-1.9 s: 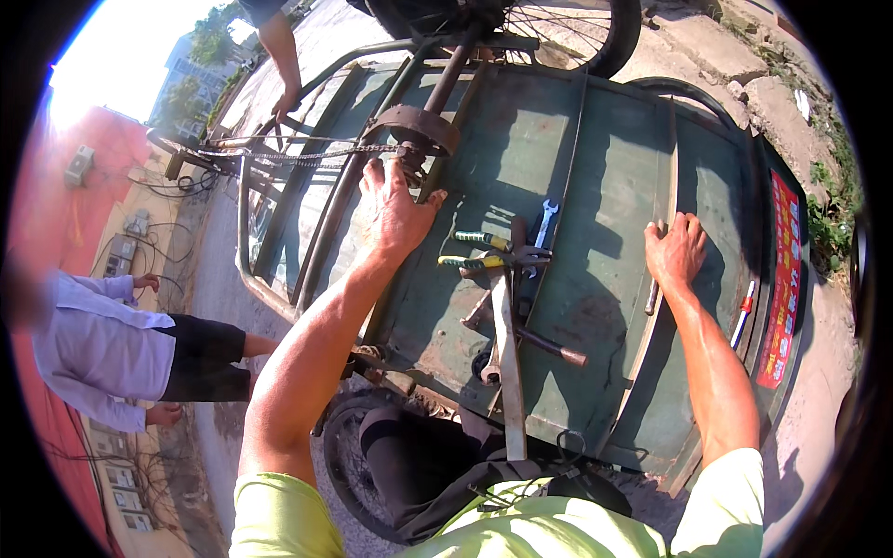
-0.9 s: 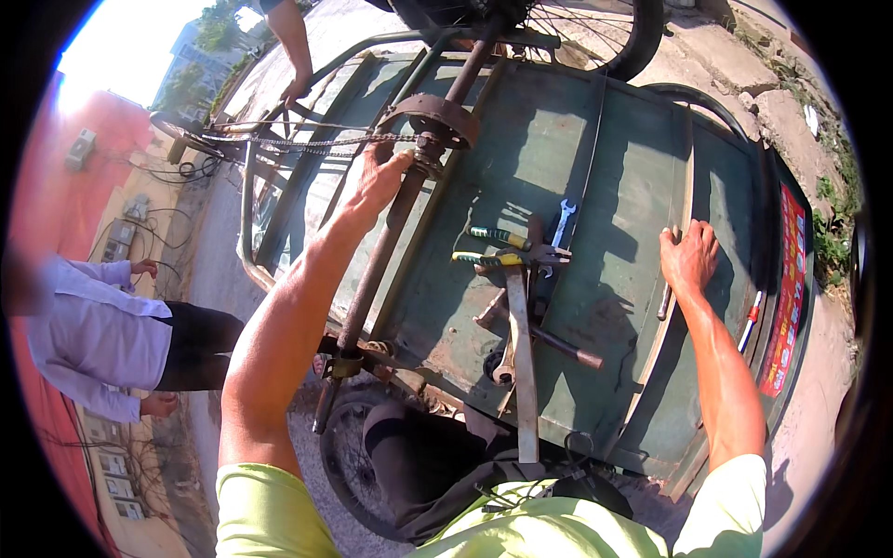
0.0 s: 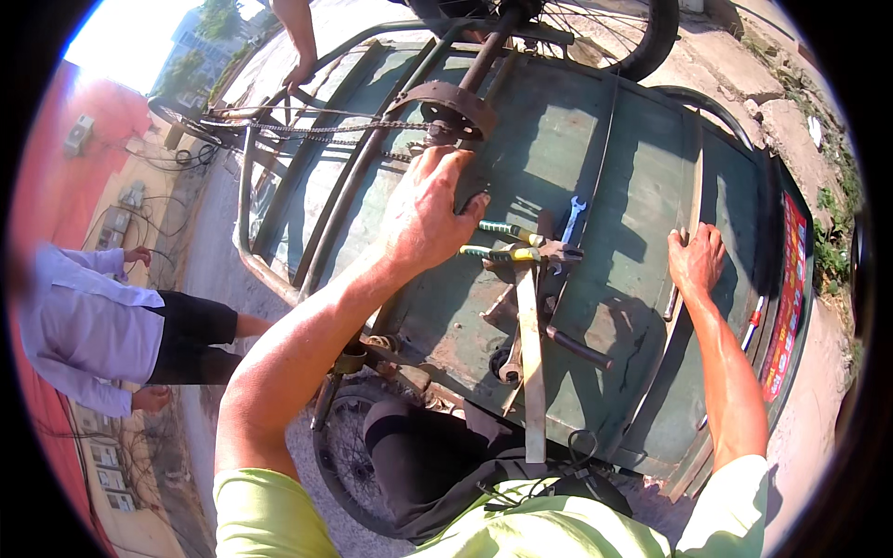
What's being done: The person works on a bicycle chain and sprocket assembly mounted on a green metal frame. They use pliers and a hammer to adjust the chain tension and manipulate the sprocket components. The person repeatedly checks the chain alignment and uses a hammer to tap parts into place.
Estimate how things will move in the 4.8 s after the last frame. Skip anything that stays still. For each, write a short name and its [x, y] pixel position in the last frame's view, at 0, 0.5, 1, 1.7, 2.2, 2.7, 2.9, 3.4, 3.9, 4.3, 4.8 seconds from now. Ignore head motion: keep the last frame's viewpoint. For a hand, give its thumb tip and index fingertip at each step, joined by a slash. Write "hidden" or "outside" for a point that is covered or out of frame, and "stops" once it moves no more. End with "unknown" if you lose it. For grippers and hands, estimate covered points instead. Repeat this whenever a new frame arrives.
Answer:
small rusty chain sprocket: [437, 151] [428, 152] stops
left hand: [476, 202]/[460, 159] [491, 222]/[490, 177] [483, 229]/[486, 188] [431, 163]/[400, 131] [440, 173]/[410, 134] [437, 167]/[409, 130] [469, 206]/[462, 162] [467, 202]/[454, 157] [450, 193]/[428, 147] [428, 166]/[395, 132] [434, 167]/[403, 134]

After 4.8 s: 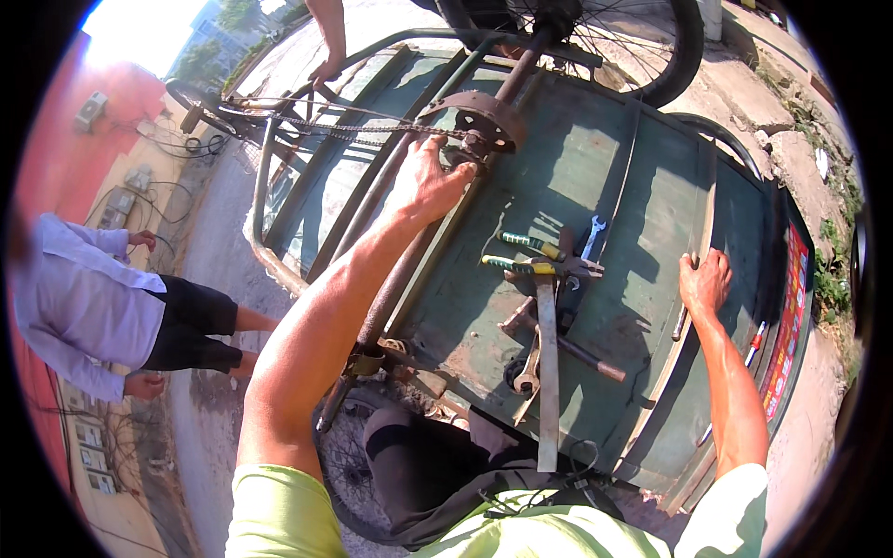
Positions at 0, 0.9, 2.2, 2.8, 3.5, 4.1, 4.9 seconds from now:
left hand: [470, 174]/[441, 138] [487, 190]/[471, 145] [470, 171]/[445, 138] [414, 180]/[390, 146] [384, 441]/[375, 406] [532, 380]/[528, 358] [532, 408]/[512, 378]
right hand: [687, 258]/[707, 254] [689, 260]/[710, 256] [687, 259]/[709, 255] [692, 254]/[714, 249] [693, 250]/[720, 246] [698, 243]/[724, 237] [707, 222]/[735, 219]

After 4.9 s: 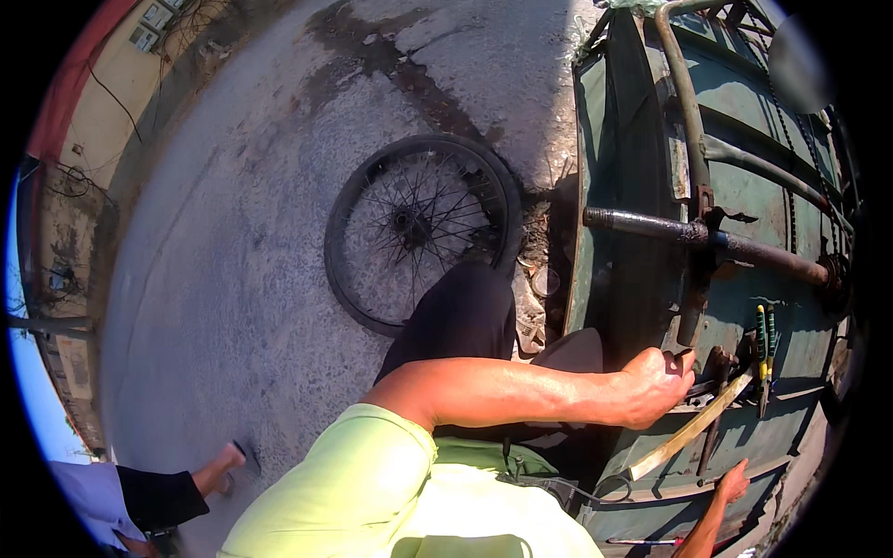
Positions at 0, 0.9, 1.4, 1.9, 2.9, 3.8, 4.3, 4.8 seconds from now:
dark greasy ball bearing: [678, 361] [576, 305] [567, 262] [634, 363] [669, 391] stops
rusty brown ball bearing: hidden [489, 278] [489, 278] [489, 278] [489, 278] [526, 246] [549, 226] [562, 220]
left hand: [652, 409]/[674, 377] [565, 324]/[579, 301] [535, 265]/[584, 264] [621, 395]/[641, 345] [610, 361]/[621, 339] [483, 302]/[475, 277] [532, 237]/[553, 209] [557, 245]/[564, 210]

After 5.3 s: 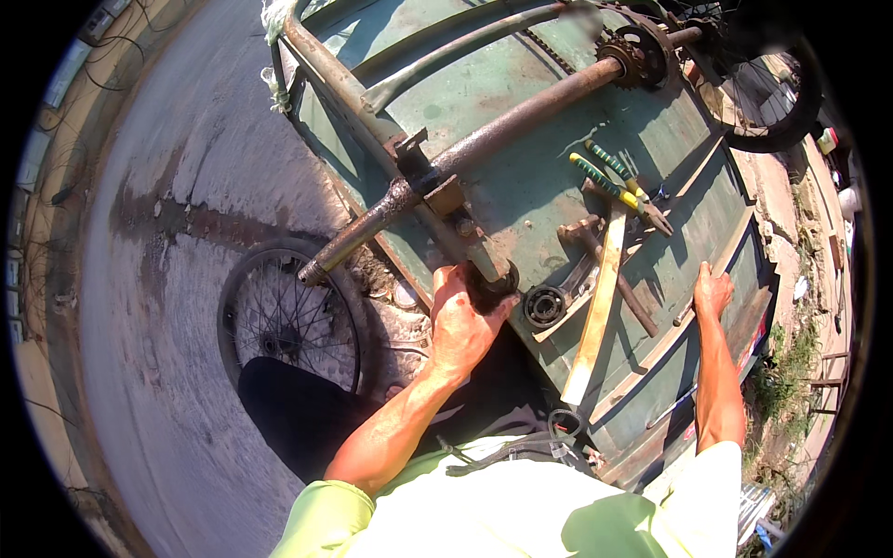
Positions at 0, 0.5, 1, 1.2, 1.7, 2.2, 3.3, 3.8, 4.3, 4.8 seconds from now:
dark greasy ball bearing: [544, 306] [556, 300] [508, 332] [351, 310] [307, 276] [365, 230] [360, 233] [393, 205] [348, 232] [268, 320]
rusty brown ball bearing: [493, 283] [511, 273] stops
left hand: [507, 302]/[477, 270] [528, 331]/[551, 288] [510, 358]/[499, 293] [371, 326]/[360, 295] [313, 302]/[313, 262] [372, 267]/[349, 208] [365, 267]/[346, 204] [401, 251]/[370, 181] [365, 267]/[346, 208] [291, 347]/[266, 289]

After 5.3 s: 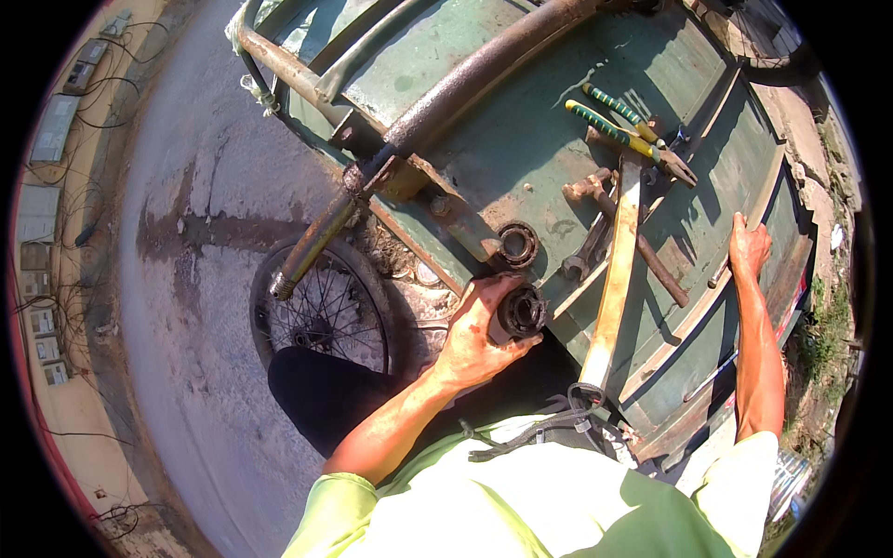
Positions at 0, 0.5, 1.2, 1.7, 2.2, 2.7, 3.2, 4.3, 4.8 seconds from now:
dark greasy ball bearing: [522, 311] [540, 293] stops
rusty brown ball bearing: [516, 246] [516, 246] [523, 245] [498, 273] [284, 333] [272, 294] [273, 239] [265, 307] [329, 222]
left hand: [531, 341]/[515, 277] [533, 323]/[525, 275] [510, 280]/[536, 233] [492, 315]/[503, 263] [312, 351]/[282, 302] [288, 320]/[270, 261] [279, 273]/[318, 175] [273, 337]/[263, 255] [346, 261]/[314, 177]

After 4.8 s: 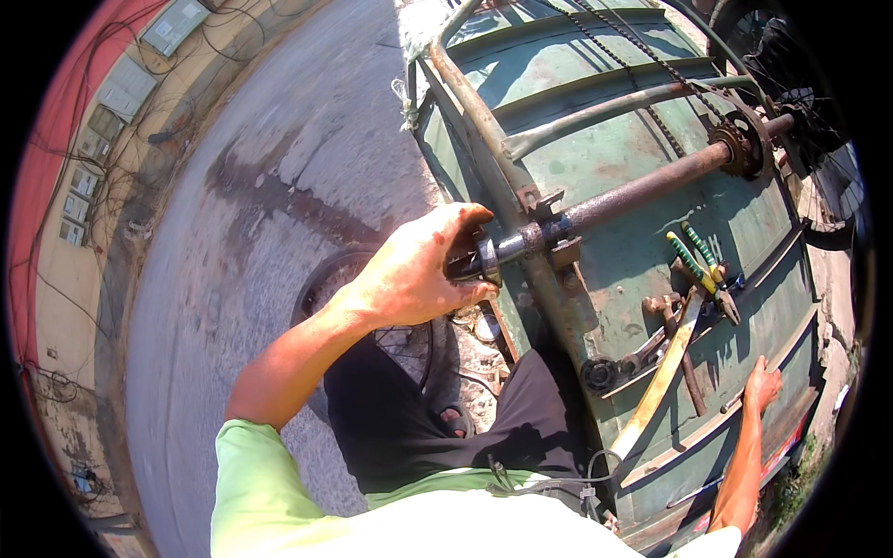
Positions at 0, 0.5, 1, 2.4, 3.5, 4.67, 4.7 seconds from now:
rusty brown ball bearing: [487, 257] [517, 240] [530, 234] stops
left hand: [481, 292]/[485, 215] [525, 271]/[508, 209] [536, 270]/[517, 198] [454, 294]/[409, 176] [316, 225]/[406, 191] [285, 245]/[316, 151] [292, 239]/[321, 149]
right hand: [763, 358]/[776, 369] [762, 360]/[774, 371] [762, 360]/[774, 371] [759, 359]/[769, 372] [762, 353]/[777, 362] [734, 328]/[741, 324] [733, 329]/[740, 324]

